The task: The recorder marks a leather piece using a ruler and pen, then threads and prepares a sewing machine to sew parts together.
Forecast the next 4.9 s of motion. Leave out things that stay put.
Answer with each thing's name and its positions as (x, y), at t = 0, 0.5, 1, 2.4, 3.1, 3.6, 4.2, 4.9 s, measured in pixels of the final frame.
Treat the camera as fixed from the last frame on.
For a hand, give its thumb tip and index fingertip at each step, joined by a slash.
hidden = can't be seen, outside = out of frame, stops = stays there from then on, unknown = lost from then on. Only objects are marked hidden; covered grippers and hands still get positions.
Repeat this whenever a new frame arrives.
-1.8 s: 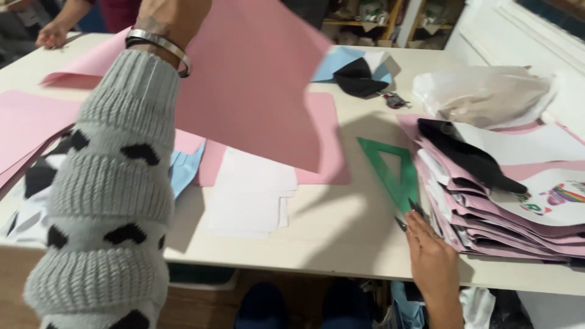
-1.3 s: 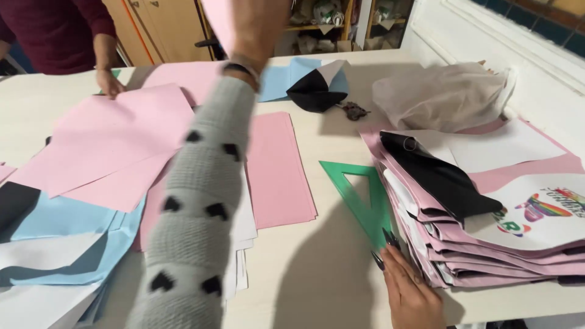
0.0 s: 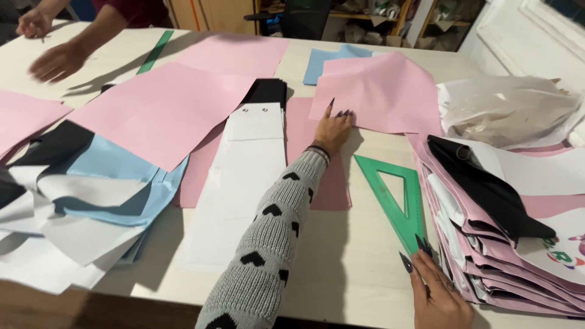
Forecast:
pink leather sheet: (379, 93) (383, 90) (258, 100) (278, 252) (273, 255) (273, 256) (278, 255) (279, 251)
left hand: (344, 126)/(352, 113) (339, 89)/(345, 78) (226, 40)/(237, 17) (220, 325)/(222, 304) outside/(210, 313) outside/(213, 314) outside/(228, 312) (255, 316)/(263, 291)
right hand: (416, 279)/(416, 264) (419, 278)/(420, 263) (412, 278)/(415, 261) (403, 278)/(409, 259) (417, 266)/(422, 248) (416, 266)/(422, 247) (410, 273)/(414, 257) (409, 276)/(413, 259)

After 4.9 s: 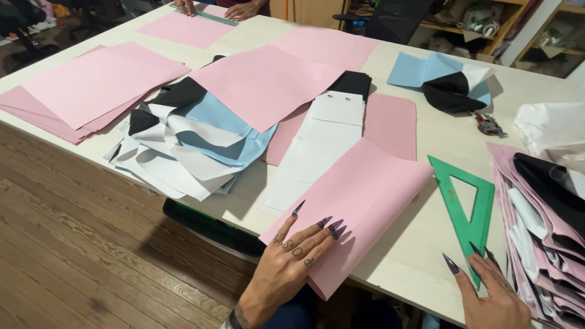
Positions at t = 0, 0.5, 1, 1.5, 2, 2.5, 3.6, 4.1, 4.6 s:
pink leather sheet: (355, 210) (354, 212) (259, 211) outside outside outside hidden hidden hidden
left hand: (324, 255)/(334, 239) (309, 252)/(315, 235) (119, 282)/(125, 278) outside unknown
right hand: (462, 280)/(471, 266) (464, 281)/(471, 266) (466, 268)/(482, 254) (258, 291)/(248, 272) outside outside unknown

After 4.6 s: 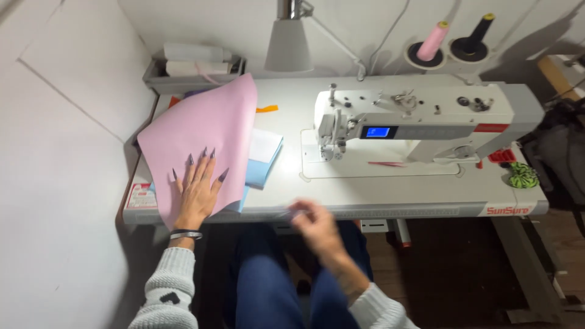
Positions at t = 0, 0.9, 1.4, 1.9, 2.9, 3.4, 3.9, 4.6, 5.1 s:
pink sewing thread: hidden hidden (326, 145) (293, 165) (271, 152) (296, 178) (337, 163) (333, 159) (342, 155)
left hand: (221, 179)/(213, 162) (287, 170)/(290, 162) (335, 153)/(330, 155) (288, 169)/(293, 176) (221, 158)/(233, 176) (291, 152)/(303, 140) (305, 169)/(313, 160) (298, 129)/(309, 131) (318, 169)/(319, 168)
right hand: (288, 224)/(285, 207) (292, 204)/(291, 192) (351, 251)/(349, 245) (354, 246)/(351, 238) (300, 141)/(291, 138) (272, 211)/(264, 220) (355, 188)/(354, 196) (346, 186)/(337, 185) (370, 177)/(364, 162)

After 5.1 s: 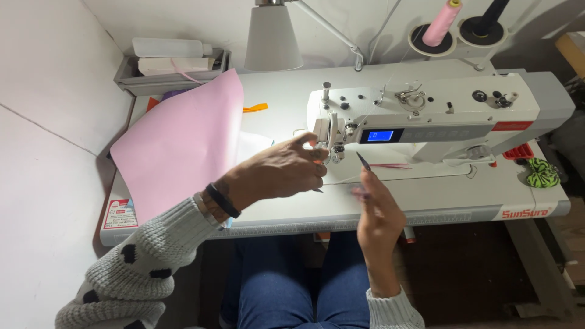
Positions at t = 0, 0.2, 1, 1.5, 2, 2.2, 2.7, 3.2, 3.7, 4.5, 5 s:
pink sewing thread: (336, 166) (325, 172) (318, 148) (319, 145) (317, 228) (320, 245) (319, 231) (315, 257) (295, 231) (310, 227) (318, 199)
left hand: (310, 183)/(310, 183) (301, 171)/(307, 170) (305, 121)/(322, 103) (311, 117)/(329, 102) (300, 167)/(320, 155) (316, 232)/(326, 219) (314, 250)/(312, 248) (311, 243)/(308, 242) (307, 288)/(308, 286) (298, 273)/(298, 286) (292, 205)/(319, 184)
right hand: (370, 192)/(363, 174) (330, 199)/(330, 193) (318, 165)/(311, 175) (325, 163)/(320, 172) (313, 247)/(306, 259) (324, 266)/(315, 275) (407, 190)/(412, 172) (333, 273)/(330, 282) (393, 209)/(393, 192) (339, 221)/(338, 208) (311, 229)/(305, 239)

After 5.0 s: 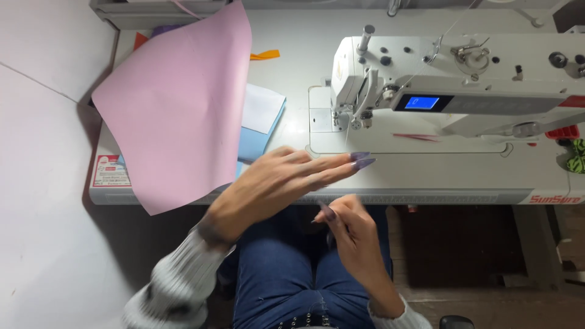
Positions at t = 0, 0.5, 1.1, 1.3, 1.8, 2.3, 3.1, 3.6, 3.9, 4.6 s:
pink leather sheet: (175, 110) (175, 110) (175, 110) (175, 110) (175, 110) (175, 110) (175, 110) (175, 110) (175, 110) (161, 111)
red tweezers: (415, 137) (415, 137) (415, 137) (415, 137) (415, 137) (415, 137) (426, 140) (395, 154) (413, 129) (413, 129)
pink sewing thread: (340, 178) (340, 139) (348, 129) (348, 130) (335, 183) (368, 217) (295, 170) (303, 180) (309, 214) hidden
left hand: (308, 182)/(344, 163) (315, 134)/(312, 138) (314, 111)/(319, 116) (313, 114)/(316, 121) (333, 172)/(353, 165) (330, 230)/(333, 226) (285, 192)/(275, 185) (290, 192)/(276, 186) (297, 200)/(287, 191) (210, 128)/(199, 124)
right hand: (329, 212)/(321, 221) (366, 152)/(364, 140) (374, 116)/(375, 124) (366, 122)/(371, 128) (343, 191)/(343, 191) (416, 212)/(413, 205) (433, 158)/(442, 153) (406, 165)/(405, 155) (322, 214)/(312, 185) (314, 212)/(303, 199)

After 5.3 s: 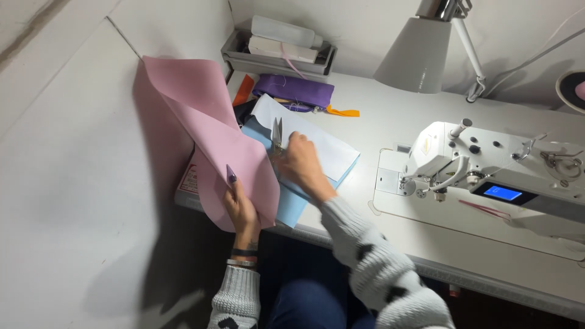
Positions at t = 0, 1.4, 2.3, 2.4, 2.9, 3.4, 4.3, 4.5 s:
pink leather sheet: (219, 142) (257, 153) stops
gold-handled scissors: (277, 142) (374, 261) outside (434, 328) (418, 303) (360, 282) (343, 280) (343, 280)
pink sewing thread: hidden hidden hidden (404, 190) (369, 246) (340, 255) (337, 257) (326, 258)
left hand: (234, 177)/(252, 178) (371, 254)/(388, 252) (405, 204)/(388, 179) (409, 194)/(398, 186) (361, 256)/(365, 271) (329, 269)/(335, 276) (324, 273)/(329, 272) (323, 273)/(329, 270)
right hand: (277, 157)/(292, 143) (404, 309)/(411, 290) outside outside outside (365, 309)/(372, 312) (354, 313)/(364, 308) (354, 312)/(365, 309)

